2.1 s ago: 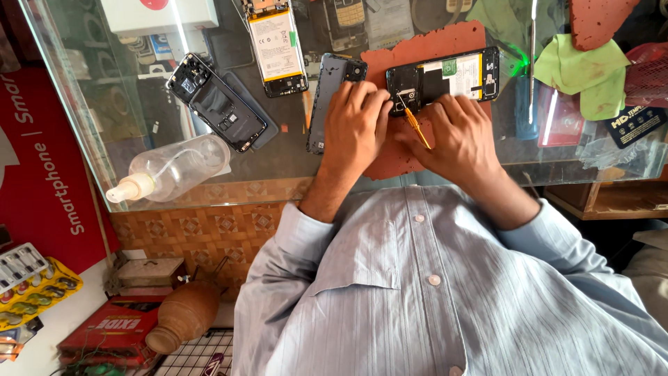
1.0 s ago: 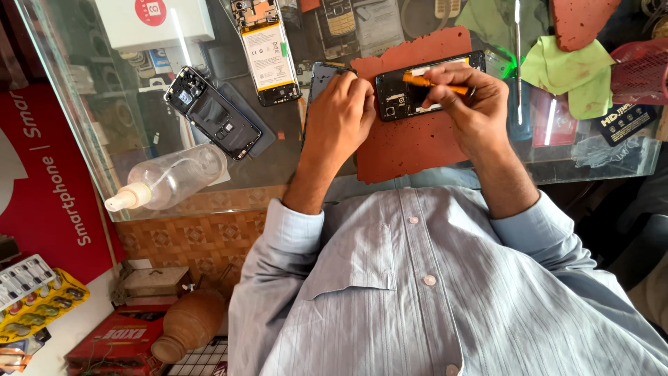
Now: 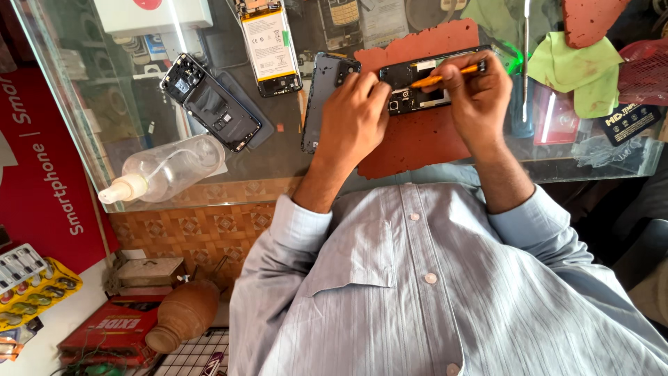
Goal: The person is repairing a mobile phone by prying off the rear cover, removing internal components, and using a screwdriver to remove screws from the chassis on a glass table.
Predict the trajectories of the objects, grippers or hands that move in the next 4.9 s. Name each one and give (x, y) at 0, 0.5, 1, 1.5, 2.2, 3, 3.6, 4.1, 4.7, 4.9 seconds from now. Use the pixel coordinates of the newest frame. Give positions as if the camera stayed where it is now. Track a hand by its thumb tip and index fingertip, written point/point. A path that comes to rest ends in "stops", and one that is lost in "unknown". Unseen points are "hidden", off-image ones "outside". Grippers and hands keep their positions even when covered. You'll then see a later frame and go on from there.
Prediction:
orange precision screwdriver: (443, 76) (459, 70) (455, 74) (423, 56) (392, 63) (393, 70) (397, 67) (389, 57) (391, 62) (397, 56)
opened black smartphone with green sticker: (434, 81) (438, 82) (439, 82) (426, 83) (430, 82) (421, 88) (432, 82) (425, 77) (419, 80) (420, 82)
left hand: (384, 101)/(382, 94) (386, 91)/(382, 86) (383, 91)/(379, 78) (402, 113)/(367, 68) (395, 115)/(364, 68) (321, 113)/(303, 96) (393, 125)/(357, 64) (392, 115)/(348, 53) (385, 108)/(346, 47) (374, 84)/(360, 49)
right hand: (448, 67)/(455, 67) (465, 59)/(472, 61) (449, 70)/(496, 44) (403, 70)/(439, 50) (384, 73)/(395, 59) (370, 70)/(381, 56) (388, 69)/(393, 52) (381, 66)/(394, 44) (384, 67)/(393, 40) (394, 59)/(406, 32)

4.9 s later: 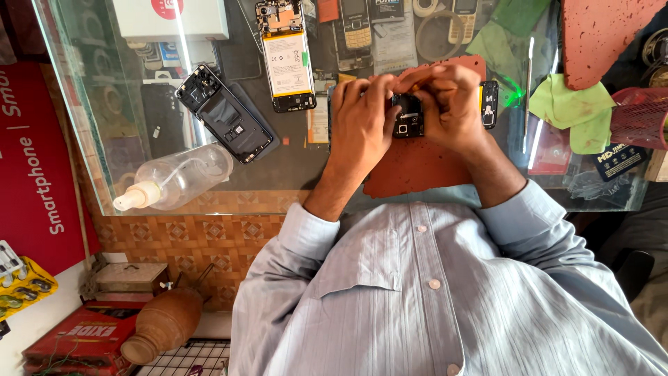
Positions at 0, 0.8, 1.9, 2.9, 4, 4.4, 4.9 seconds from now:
orange precision screwdriver: (424, 85) (453, 70) (420, 95) (425, 92) (435, 81) (478, 79) (484, 78)
grey-blue phone rear cover: (344, 129) (344, 129) (355, 126) (358, 114) (352, 111) stops
left hand: (396, 107)/(389, 74) (403, 83)/(394, 75) (340, 134)/(338, 115) (372, 130)/(358, 109) (406, 121)/(400, 111) (395, 100)/(394, 99) (396, 96)/(387, 94)
right hand: (418, 86)/(438, 64) (438, 82)/(486, 50) (402, 100)/(417, 83) (413, 100)/(426, 81) (431, 91)/(456, 67) (462, 88)/(510, 59) (467, 86)/(519, 56)

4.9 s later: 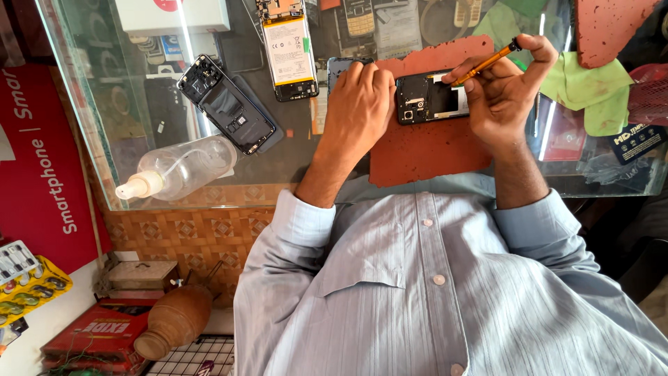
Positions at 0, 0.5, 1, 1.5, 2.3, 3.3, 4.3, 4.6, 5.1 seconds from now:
orange precision screwdriver: (483, 65) (461, 79) (417, 99) (410, 95) (408, 91) (409, 144) (438, 105) (431, 113) (422, 108)
left hand: (393, 87)/(384, 85) (387, 93)/(391, 73) (408, 125)/(386, 69) (407, 118)/(383, 70) (409, 118)/(377, 69) (397, 115)/(389, 74) (408, 117)/(394, 70) stops
right hand: (466, 74)/(519, 40) (446, 88)/(493, 59) (410, 102)/(427, 87) (395, 103)/(410, 88) (404, 100)/(418, 77) (409, 119)/(394, 102) (431, 111)/(462, 95) (424, 116)/(448, 108) (414, 110)/(431, 101)

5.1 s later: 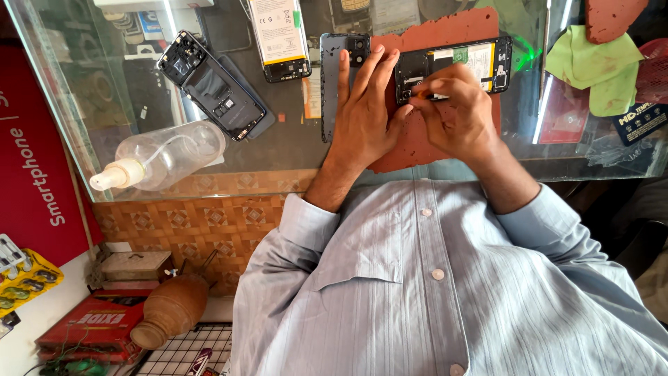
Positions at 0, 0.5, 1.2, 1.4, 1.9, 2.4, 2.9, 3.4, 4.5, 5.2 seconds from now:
orange precision screwdriver: (424, 94) (424, 91) (426, 99) (425, 101) (394, 139) (403, 157) (440, 86) (424, 89) (407, 107) (410, 91)
left hand: (408, 104)/(392, 55) (411, 105)/(391, 54) (407, 105)/(390, 56) (408, 105)/(390, 57) (408, 106)/(389, 56) (388, 114)/(394, 71) (403, 110)/(383, 58) (400, 108)/(381, 62) (397, 101)/(380, 58) (398, 102)/(381, 59)
right hand: (415, 97)/(434, 86) (415, 103)/(435, 88) (421, 103)/(439, 85) (417, 104)/(436, 84) (418, 118)/(406, 102) (413, 160)/(394, 136) (429, 101)/(465, 73) (416, 97)/(441, 84) (402, 105)/(408, 87) (398, 102)/(410, 76)

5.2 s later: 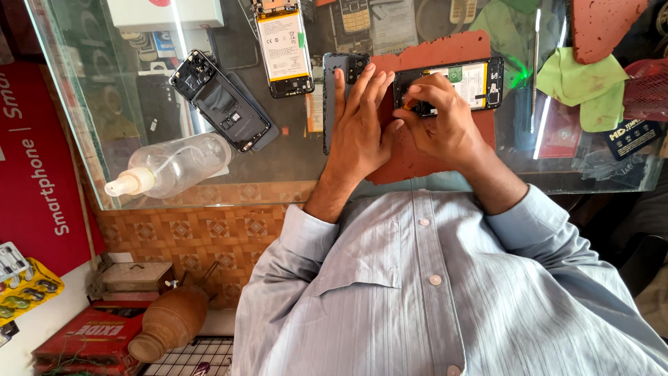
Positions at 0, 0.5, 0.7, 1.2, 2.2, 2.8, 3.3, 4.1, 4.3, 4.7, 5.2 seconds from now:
orange precision screwdriver: (410, 106) (395, 155) (386, 161) (409, 171) (451, 82) (448, 81) (491, 72) (482, 153) (486, 152) (467, 143) (490, 101)
opened black smartphone with green sticker: (448, 88) (448, 88) (447, 88) (450, 87) (387, 112) (389, 111) (415, 97) (451, 97) (450, 97) (456, 95) (445, 95)
left hand: (398, 115)/(382, 76) (393, 115)/(384, 75) (390, 117)/(385, 72) (408, 127)/(422, 74) (340, 110)/(330, 83) (379, 146)/(333, 92) (310, 133)/(302, 85) (397, 98)/(398, 88) (397, 94)/(400, 87) (403, 86)/(399, 92) (346, 114)/(336, 110)
right hand: (398, 115)/(410, 91) (406, 130)/(389, 117) (408, 139)/(386, 126) (430, 163)/(424, 156) (425, 96)/(429, 105) (423, 93)/(432, 110) (463, 89)/(470, 97) (504, 139)/(480, 124) (501, 143)/(483, 119) (477, 133)/(471, 113) (465, 120)/(475, 99)

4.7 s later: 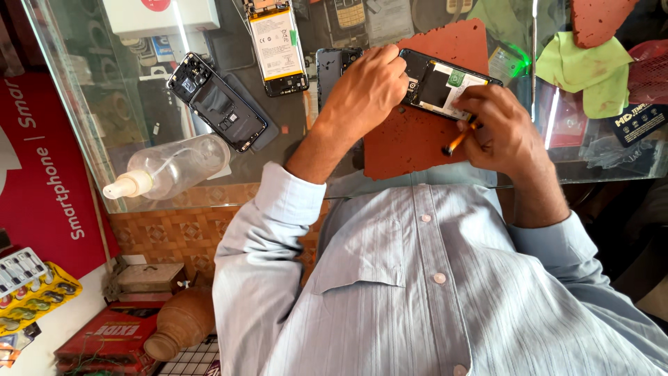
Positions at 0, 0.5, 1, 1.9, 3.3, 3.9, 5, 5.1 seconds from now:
orange precision screwdriver: (461, 136) (483, 92) (482, 89) (467, 90) (422, 101) (444, 72) (439, 81) (438, 79)
opened black smartphone with green sticker: (447, 88) (437, 88) (441, 89) (440, 87) (441, 98) (437, 102) (446, 105) (446, 105)
left hand: (392, 82)/(390, 87) (335, 114)/(325, 110) (402, 72)/(390, 70) (381, 117)/(373, 73) (400, 135)/(383, 85) (388, 124)/(384, 112) (366, 125)/(363, 118) (382, 124)/(378, 119)
right hand: (472, 125)/(463, 105) (459, 113)/(467, 90) (459, 108)/(469, 87) (452, 93)/(460, 82) (410, 109)/(444, 89) (432, 78)/(476, 51) (422, 91)/(466, 65) (420, 87)/(464, 59)

